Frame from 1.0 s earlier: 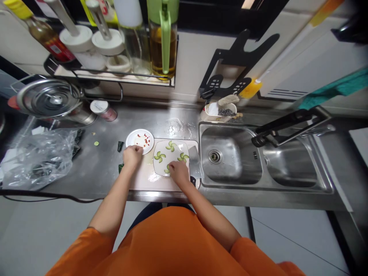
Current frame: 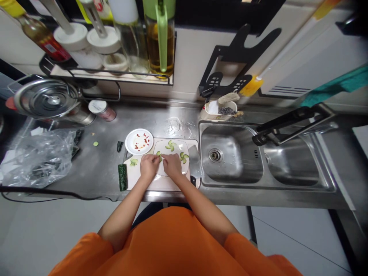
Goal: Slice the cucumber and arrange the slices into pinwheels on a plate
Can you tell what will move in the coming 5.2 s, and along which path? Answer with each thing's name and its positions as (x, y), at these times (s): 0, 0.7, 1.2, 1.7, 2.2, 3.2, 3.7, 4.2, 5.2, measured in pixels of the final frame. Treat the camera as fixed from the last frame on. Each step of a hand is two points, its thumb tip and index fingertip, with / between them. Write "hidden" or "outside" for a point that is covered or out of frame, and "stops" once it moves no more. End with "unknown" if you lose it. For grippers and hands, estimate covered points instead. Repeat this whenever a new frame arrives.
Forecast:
small red pepper piece: hidden hidden hidden hidden hidden hidden hidden (156, 142) (172, 145)
thin toothpick: (163, 159) (162, 158) (162, 158) (166, 159) (168, 161) (174, 162) (174, 161) (178, 157) (173, 149)
left hand: (158, 157)/(159, 159) (158, 158)/(159, 157) (157, 158)/(157, 157) (136, 139)/(135, 139) (136, 136)/(135, 137) (138, 137)/(136, 137) (137, 137)/(136, 137) (152, 141)/(152, 141) (170, 145)/(171, 146)
right hand: (165, 160)/(161, 156) (164, 159)/(161, 157) (164, 159)/(161, 156) (169, 160)/(165, 158) (171, 162)/(168, 161) (175, 162)/(172, 161) (176, 162)/(172, 160) (179, 158)/(176, 156) (176, 148)/(172, 146)

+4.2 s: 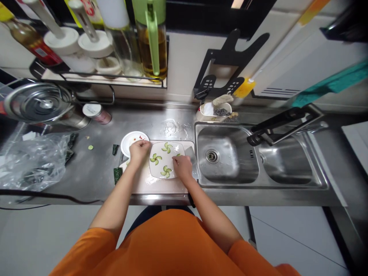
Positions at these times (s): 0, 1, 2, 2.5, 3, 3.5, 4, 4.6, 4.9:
small red pepper piece: (151, 144) (168, 147) stops
small red pepper piece: hidden hidden hidden hidden hidden (141, 145) (174, 159) (179, 160) (180, 160)
thin toothpick: (174, 159) (170, 150) (175, 151) (174, 157) (177, 158) (179, 158) (185, 161) stops
left hand: (148, 143)/(148, 144) (166, 147)/(168, 148) (138, 146)/(139, 145) (140, 145)/(140, 145) (141, 144)/(140, 146) (141, 144)/(140, 146) (173, 160)/(174, 160) (178, 160)/(179, 162) (178, 160)/(179, 162)
right hand: (176, 160)/(172, 158) (172, 150)/(169, 148) (177, 153)/(173, 150) (176, 158)/(172, 157) (178, 159)/(175, 157) (181, 159)/(177, 158) (187, 163)/(184, 161) (185, 162)/(181, 159) (184, 161)/(179, 159)

